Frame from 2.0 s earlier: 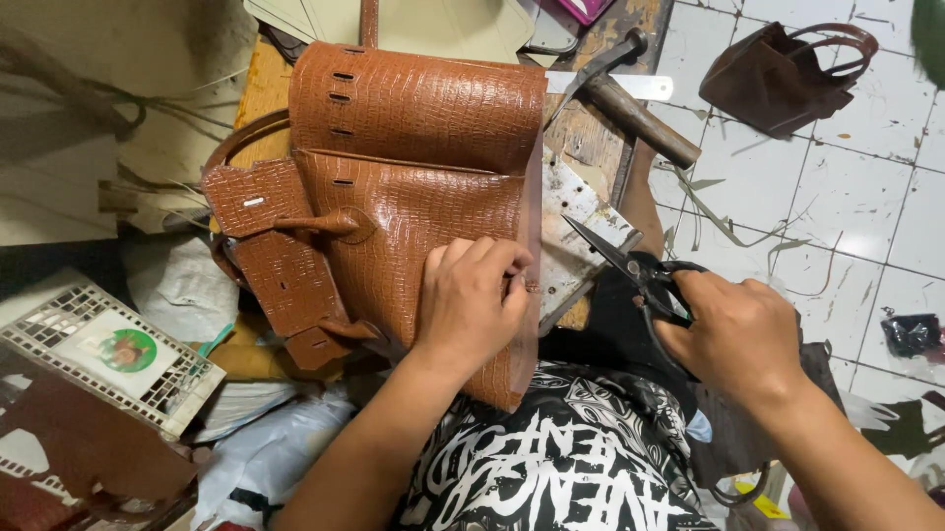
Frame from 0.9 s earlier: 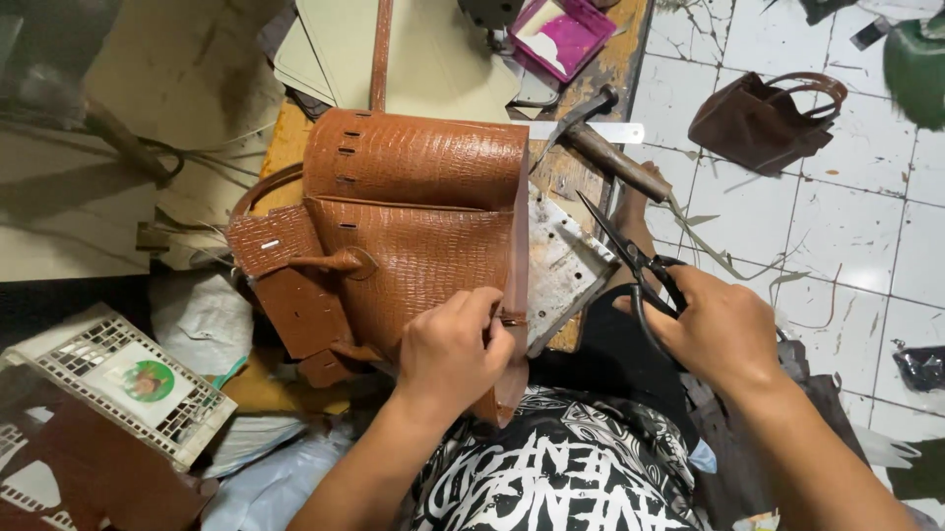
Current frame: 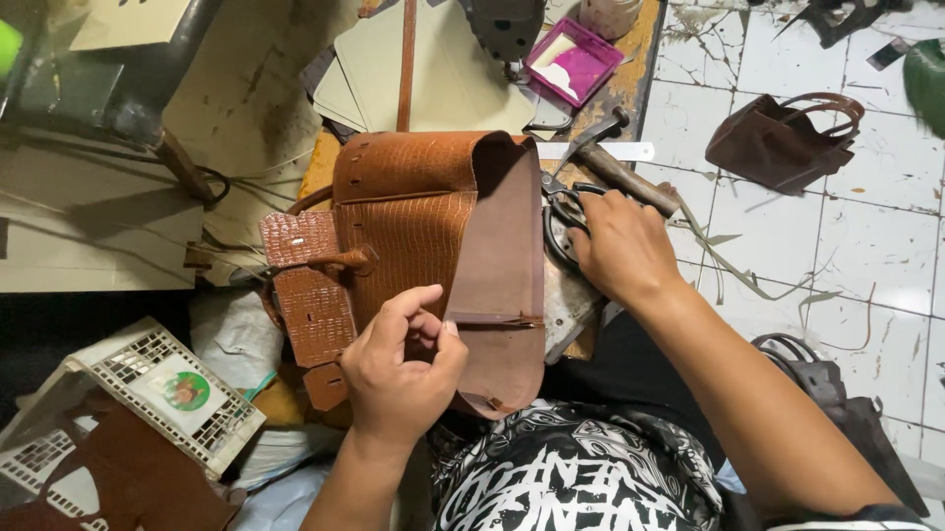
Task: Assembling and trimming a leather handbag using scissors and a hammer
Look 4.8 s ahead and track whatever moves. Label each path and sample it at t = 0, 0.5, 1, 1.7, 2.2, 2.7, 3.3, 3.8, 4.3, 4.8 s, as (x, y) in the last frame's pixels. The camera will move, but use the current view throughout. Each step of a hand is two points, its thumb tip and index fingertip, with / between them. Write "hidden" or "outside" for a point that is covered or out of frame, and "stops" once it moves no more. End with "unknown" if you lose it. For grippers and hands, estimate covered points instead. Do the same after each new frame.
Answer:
tan crocodile-embossed leather handbag: (413, 261) (409, 259) (401, 262) (400, 270) (407, 263) (408, 267) (394, 275) (368, 178) (379, 145) (380, 144)
black-handled scissors: (561, 201) (534, 212) stops
left hand: (442, 326)/(432, 289) (435, 333)/(419, 297) (472, 328)/(468, 335) (491, 350)/(461, 322) (404, 377)/(387, 362) (381, 359)/(392, 348) (340, 385)/(324, 354) (284, 211)/(282, 226) (249, 158)/(255, 177) (248, 164)/(251, 180)
right hand: (576, 232)/(586, 198) (569, 253)/(577, 241) (523, 274)/(524, 265) (505, 210)/(497, 213) (496, 192)/(492, 194) (506, 216)/(503, 188) (505, 374)/(503, 372) (552, 68)/(527, 99) (520, 166)/(506, 130) (533, 169)/(532, 157)

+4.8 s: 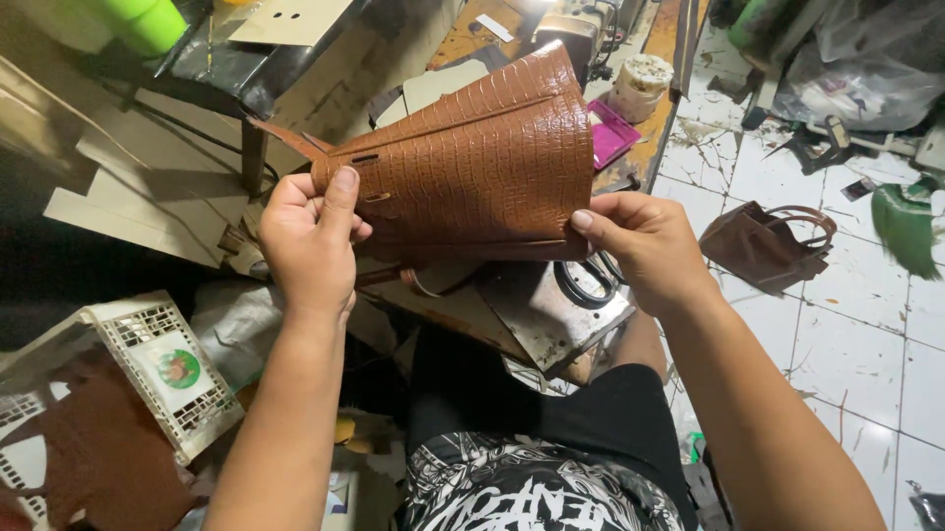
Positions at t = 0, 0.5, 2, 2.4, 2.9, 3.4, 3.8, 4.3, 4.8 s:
tan crocodile-embossed leather handbag: (458, 174) (450, 192) (438, 209) (433, 214) (442, 290) (447, 312) (444, 307) (443, 317) (434, 319)
left hand: (347, 169)/(341, 183) (340, 180)/(330, 191) (334, 197)/(329, 210) (331, 207)/(327, 220) (300, 360)/(323, 353) (362, 423)/(363, 424) (365, 414)/(375, 412) (354, 390)/(364, 371) (344, 398)/(371, 376)
right hand: (580, 218)/(579, 209) (565, 269)/(570, 233) (551, 313)/(552, 268) (550, 315)/(549, 278) (574, 326)/(512, 275) (532, 316)/(524, 295) (546, 394)/(539, 340) (540, 418)/(533, 396) (547, 450)/(537, 421)

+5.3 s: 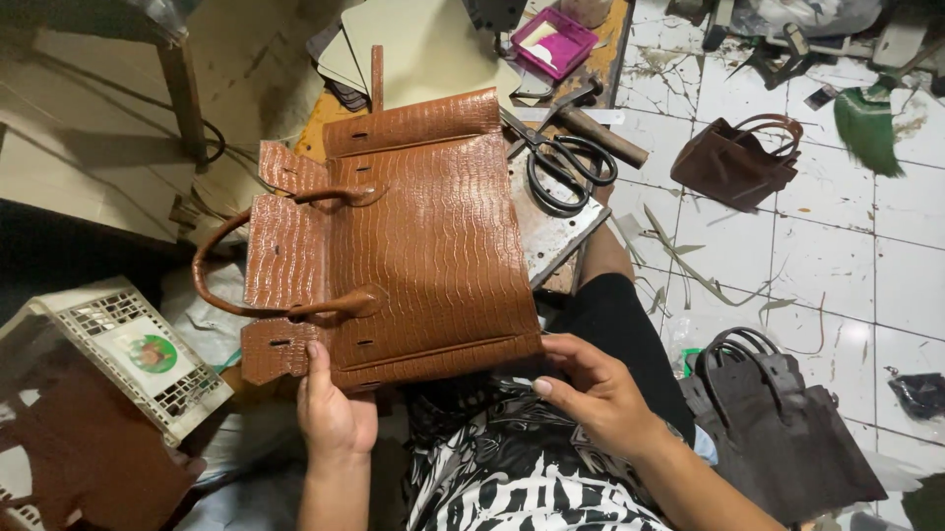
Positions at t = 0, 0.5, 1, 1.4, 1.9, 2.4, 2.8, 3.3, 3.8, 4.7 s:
tan crocodile-embossed leather handbag: (399, 248) (413, 265) (405, 282) (436, 252) (460, 264) (511, 270) (524, 277) (513, 269) (494, 264) (523, 298)
left hand: (310, 348)/(339, 324) (344, 372)/(362, 350) (389, 401)/(415, 414) (366, 326)/(358, 272) (326, 224)/(321, 193) (358, 243)/(346, 215) (376, 264)/(346, 206) (351, 239)/(337, 219) (325, 268)/(325, 232) (366, 316)/(347, 298)
right hand: (542, 392)/(532, 347) (533, 363)/(517, 349) (513, 344)/(506, 317) (568, 262)/(575, 248) (639, 273)/(641, 270) (707, 224)/(718, 212) (720, 242)/(726, 234) (718, 212)/(728, 197) (697, 226)/(697, 211) (738, 248)/(731, 243)

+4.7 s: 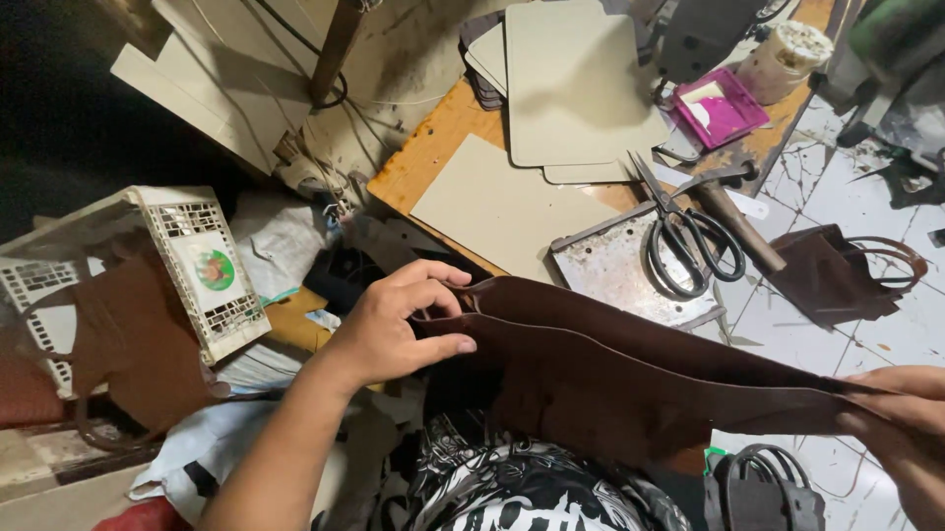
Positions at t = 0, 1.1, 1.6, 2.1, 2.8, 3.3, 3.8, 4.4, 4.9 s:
tan crocodile-embossed leather handbag: (620, 383) (632, 380) (639, 391) (632, 394) (630, 371) (614, 365) (614, 363) (604, 357) (604, 361)
left hand: (464, 348)/(453, 323) (457, 317)/(438, 310) (443, 323)/(435, 315) (434, 315)/(428, 307) (441, 291)/(431, 262) (456, 282)/(446, 253) (446, 285)/(443, 246) (424, 267)/(411, 210) (415, 266)/(409, 216)
right hand: (861, 417)/(856, 409) (860, 425)/(914, 401) (862, 444)/(853, 409) (868, 444)/(874, 419) (874, 395)/(888, 373) (879, 364)/(882, 347) (887, 365)/(885, 348) (881, 365)/(887, 341) (862, 379)/(866, 360)

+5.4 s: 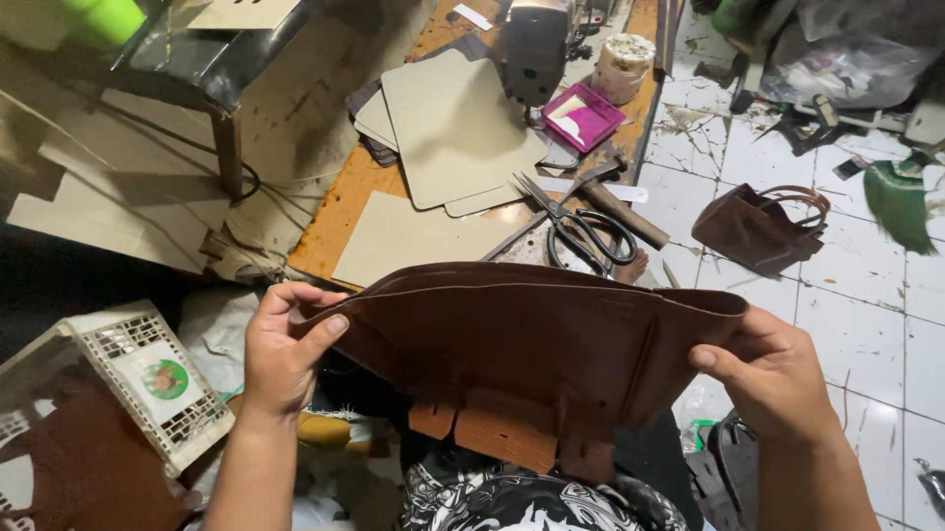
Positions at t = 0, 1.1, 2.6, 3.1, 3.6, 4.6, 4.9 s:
tan crocodile-embossed leather handbag: (509, 354) (528, 355) (553, 352) (514, 386) (474, 390) (497, 435) (517, 427)
left hand: (338, 326)/(316, 297) (368, 322)/(355, 299) (388, 358)/(373, 314) (330, 360)/(314, 336) (254, 377)/(233, 351) (516, 410)/(481, 391) (522, 384)/(502, 382)
right hand: (706, 359)/(698, 319) (754, 314)/(736, 297) (779, 349)/(778, 343) (748, 378)/(748, 346) (706, 377)/(708, 355) (606, 395)/(601, 376) (619, 359)/(616, 340)

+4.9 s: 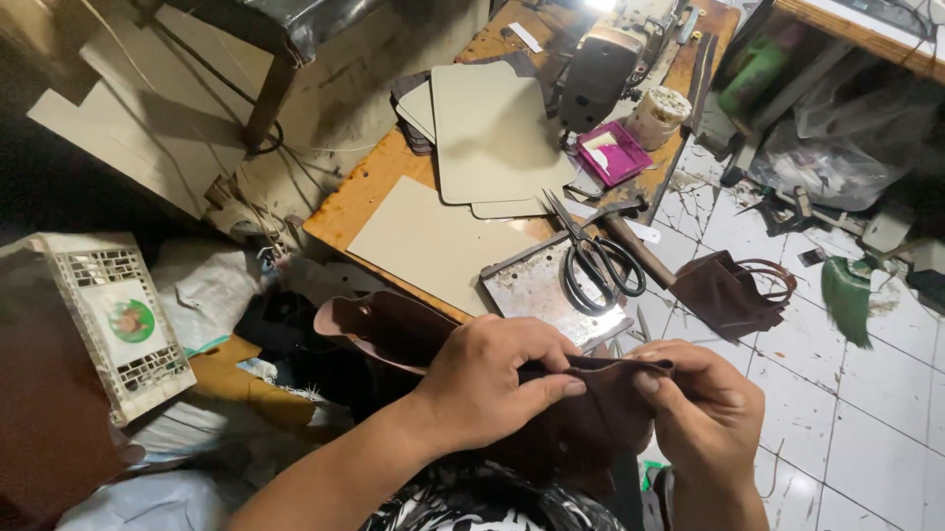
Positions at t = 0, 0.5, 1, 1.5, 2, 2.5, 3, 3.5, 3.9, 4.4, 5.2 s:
tan crocodile-embossed leather handbag: (546, 428) (552, 425) (547, 430) (546, 435) (543, 427) (570, 425) (448, 321) (527, 367) (441, 358) (480, 358) (462, 374)
black-handled scissors: (586, 248) (586, 248) (586, 248) (586, 248) (586, 248) (586, 248) (586, 248) (586, 248) (601, 272) (633, 288) (594, 359)
left hand: (570, 386)/(551, 380) (588, 383)/(570, 368) (576, 384)/(563, 379) (568, 380)/(554, 380) (571, 387)/(582, 355) (571, 405)/(586, 384) (587, 428)/(583, 412) (518, 389)/(522, 375) (377, 370)/(373, 343) (470, 324)/(475, 310) (477, 338)/(483, 324)
right hand: (647, 383)/(649, 365) (660, 380)/(655, 358) (656, 384)/(653, 361) (649, 379)/(649, 356) (649, 385)/(641, 365) (648, 401)/(651, 388) (595, 427)/(606, 432) (597, 314)/(585, 321) (623, 309)/(629, 298) (631, 318)/(640, 302) (610, 387)/(625, 321)

